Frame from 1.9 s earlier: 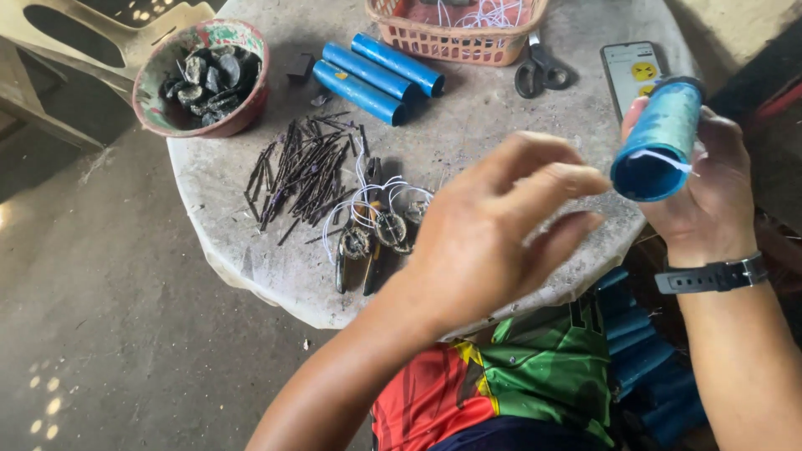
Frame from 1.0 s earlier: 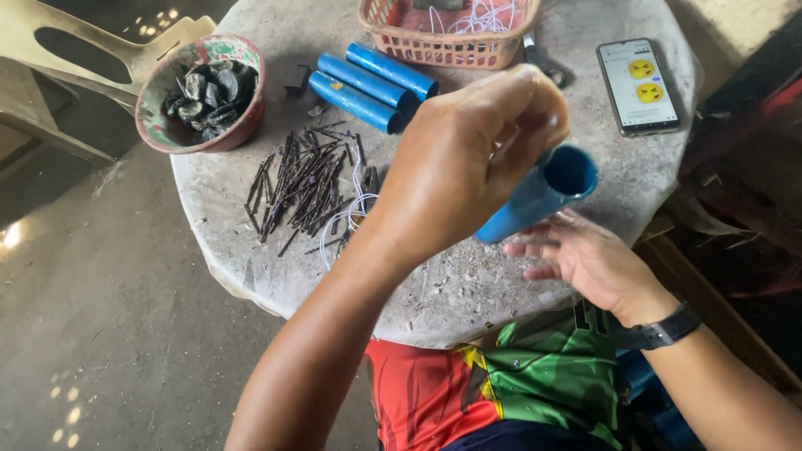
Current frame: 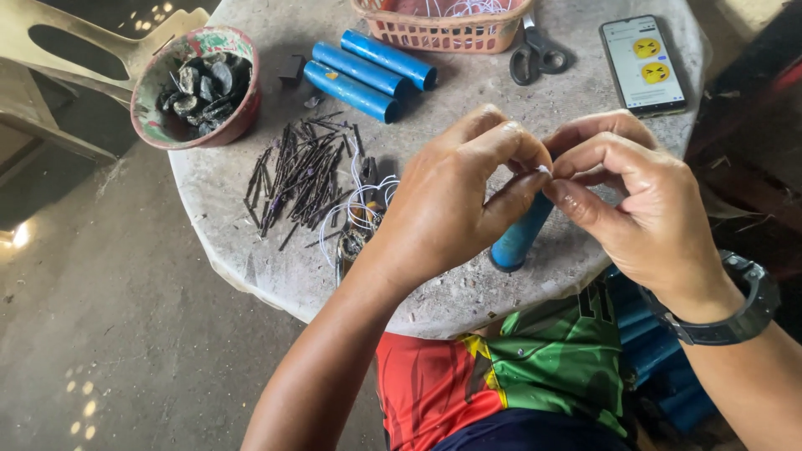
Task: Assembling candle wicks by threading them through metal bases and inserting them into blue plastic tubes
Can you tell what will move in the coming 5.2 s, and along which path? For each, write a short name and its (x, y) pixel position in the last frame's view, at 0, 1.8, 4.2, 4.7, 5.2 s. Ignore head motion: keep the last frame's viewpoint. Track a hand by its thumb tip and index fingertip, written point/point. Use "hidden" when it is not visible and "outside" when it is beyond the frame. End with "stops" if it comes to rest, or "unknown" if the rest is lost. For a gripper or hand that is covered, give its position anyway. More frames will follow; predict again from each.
blue plastic tube: (524, 228) (534, 206) hidden hidden (521, 208)
dark round base with white wick: (505, 262) hidden (501, 239) stops
left hand: (540, 182)/(546, 170) (526, 172)/(517, 148) (284, 186)/(290, 184) (292, 222)/(299, 222) (334, 212)/(346, 185)

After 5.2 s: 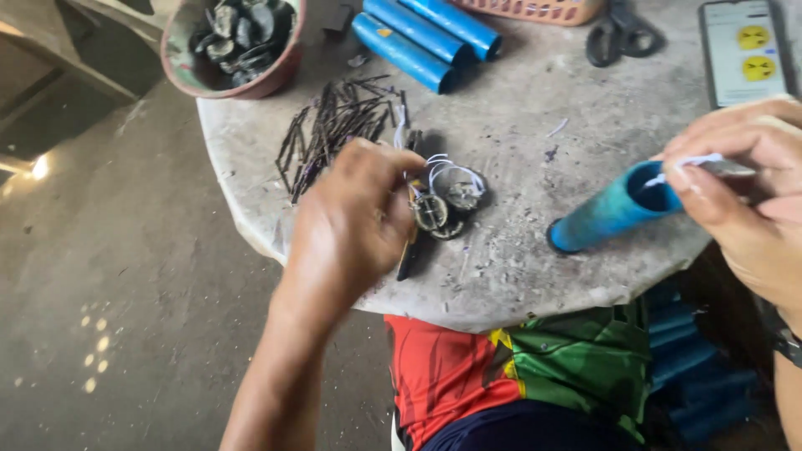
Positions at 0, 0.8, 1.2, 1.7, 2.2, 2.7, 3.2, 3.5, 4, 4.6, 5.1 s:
blue plastic tube: (614, 210) (659, 201) (649, 208) (651, 205) (638, 215) (636, 204) (629, 222) (632, 232) (616, 236) (625, 240) (637, 264)
thin dark stick: (411, 185) (667, 207) (646, 202) (657, 210) (647, 221) (642, 214) (636, 231) (648, 227) (628, 242) (638, 256) (669, 270)
left hand: (403, 193)/(421, 163) (637, 224)/(636, 224) (632, 212)/(589, 213) (638, 231)/(652, 254) (626, 244)/(627, 275) (638, 234)/(633, 272) (627, 274)/(583, 286) (618, 265)/(585, 290) (613, 273)/(575, 305) (627, 274)/(581, 313) (651, 316)/(602, 336)
right hand: (678, 157)/(677, 158) (684, 163)/(688, 169) (682, 162)/(691, 169) (691, 172)/(697, 173) (666, 201)/(672, 200) (666, 216)/(657, 196) (655, 252)/(656, 208) (650, 272)/(660, 228) (659, 237)/(654, 210) (671, 235)/(662, 230) (630, 316)/(678, 246)

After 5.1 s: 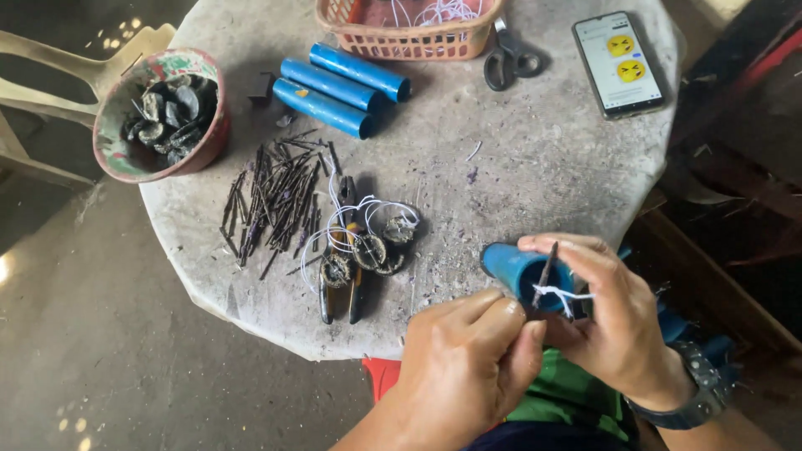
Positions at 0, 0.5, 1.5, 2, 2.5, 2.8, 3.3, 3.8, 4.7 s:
blue plastic tube: (526, 273) (539, 267) (478, 265) (481, 256) (466, 247) (463, 251) (476, 249) (472, 260) (528, 265)
dark round base with white wick: (489, 258) (503, 234) (484, 245) (490, 229) (471, 231) (466, 237) (481, 233) (447, 261) (419, 291)
thin dark stick: (545, 276) (558, 286) hidden hidden hidden hidden hidden hidden (631, 271)
left hand: (537, 322)/(503, 348) (549, 355)/(508, 337) (508, 280)/(478, 214) (485, 280)/(457, 204) (433, 260)/(438, 214) (420, 244)/(433, 224) (437, 243)/(442, 228) (446, 298)/(444, 224) (439, 318)/(418, 261)
right hand: (530, 323)/(554, 251) (537, 315)/(570, 254) (521, 276)/(507, 300) (507, 263)/(468, 200) (468, 271)/(451, 205) (473, 275)/(446, 216) (501, 260)/(474, 205) (444, 293)/(444, 231) (457, 314)/(430, 248)

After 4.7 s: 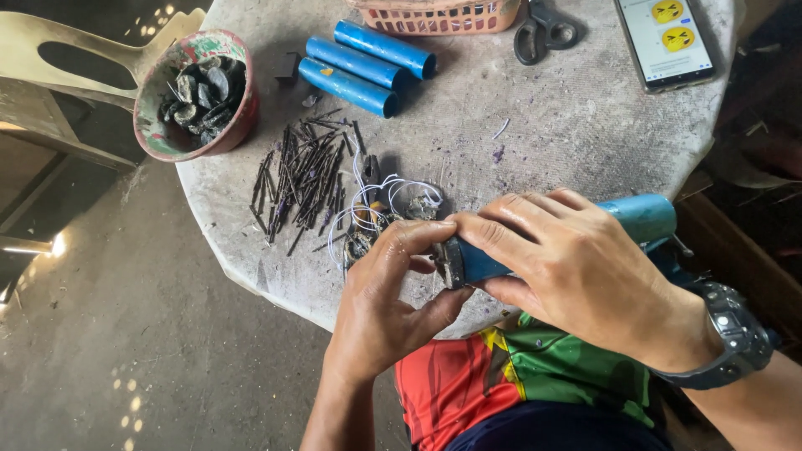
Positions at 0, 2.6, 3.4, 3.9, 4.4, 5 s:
blue plastic tube with yellow spot: (347, 88) (347, 88) (279, 93) (382, 181) (477, 232) (515, 222)
dark round base with white wick: (388, 229) (388, 229) (388, 229) (388, 229) (382, 234) (376, 241)
left hand: (469, 290)/(449, 231) (258, 156)/(244, 138) (287, 94)/(253, 56) (294, 176)/(305, 121) (464, 271)/(457, 187) (345, 260)/(339, 238)

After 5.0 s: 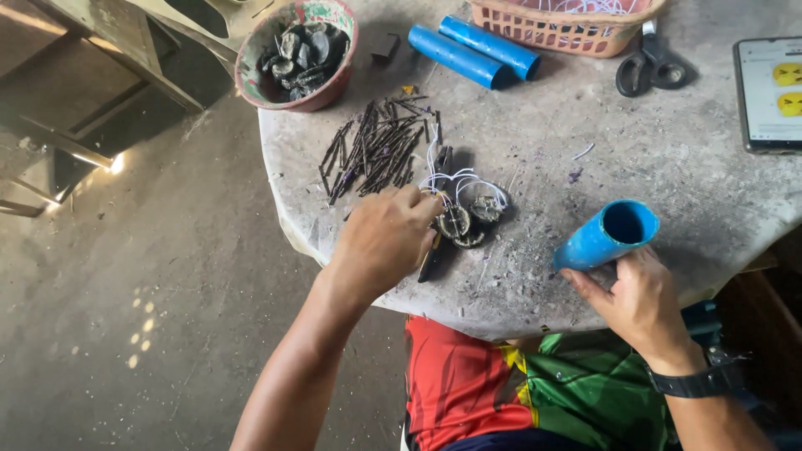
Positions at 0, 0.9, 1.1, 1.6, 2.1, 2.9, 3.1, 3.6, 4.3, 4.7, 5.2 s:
blue plastic tube with yellow spot: (605, 236) (599, 241) (620, 250) (620, 250) (620, 250) (620, 250) (620, 250) (620, 250) (620, 250) (620, 250) (630, 253)
dark round base with white wick: (454, 222) (400, 170) (431, 145) (626, 158) (545, 92) (596, 161) (601, 192) (583, 191) (633, 207) (639, 221) (636, 219)
left hand: (436, 228)/(434, 207) (422, 192)/(413, 126) (448, 185)/(436, 86) (639, 235)/(720, 72) (610, 154)/outside (617, 222)/(680, 82) (627, 244)/(672, 135) (574, 233)/(642, 143) (620, 249)/(667, 163) (621, 251)/(661, 185) (632, 253)/(672, 183)
right hand: (568, 280)/(601, 261) (568, 282)/(596, 242) (680, 256)/(701, 208) (631, 202)/(650, 193) (723, 228)/(703, 206) (670, 242)/(647, 214) (700, 238)/(681, 197) (667, 251)/(654, 238) (681, 239)/(674, 196) (658, 252)/(656, 192) (631, 261)/(686, 165)

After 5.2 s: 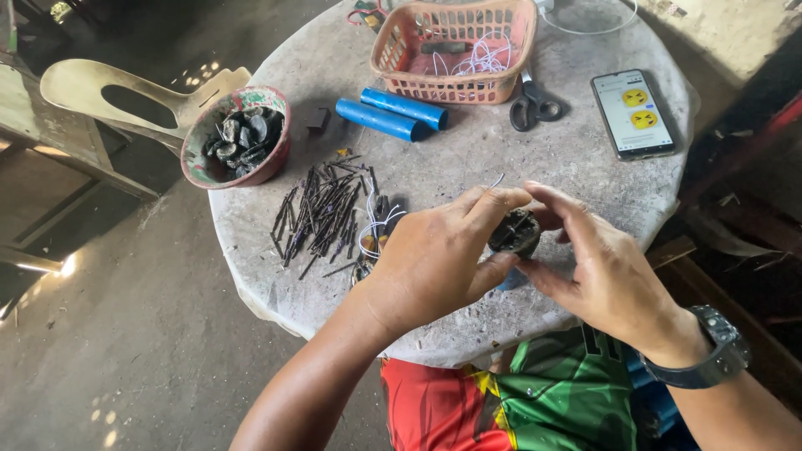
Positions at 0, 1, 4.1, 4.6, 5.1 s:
blue plastic tube with yellow spot: (513, 261) (603, 213) hidden hidden (532, 260)
dark round base with white wick: (514, 233) (633, 149) (493, 279) stops
thin dark stick: hidden hidden hidden (277, 228) (345, 199)
left hand: (511, 261)/(521, 201) (508, 265)/(500, 230) (263, 246)/(267, 246) (271, 237)/(275, 232) (351, 217)/(339, 179)
right hand: (519, 268)/(531, 186) (658, 167)/(611, 153) unknown

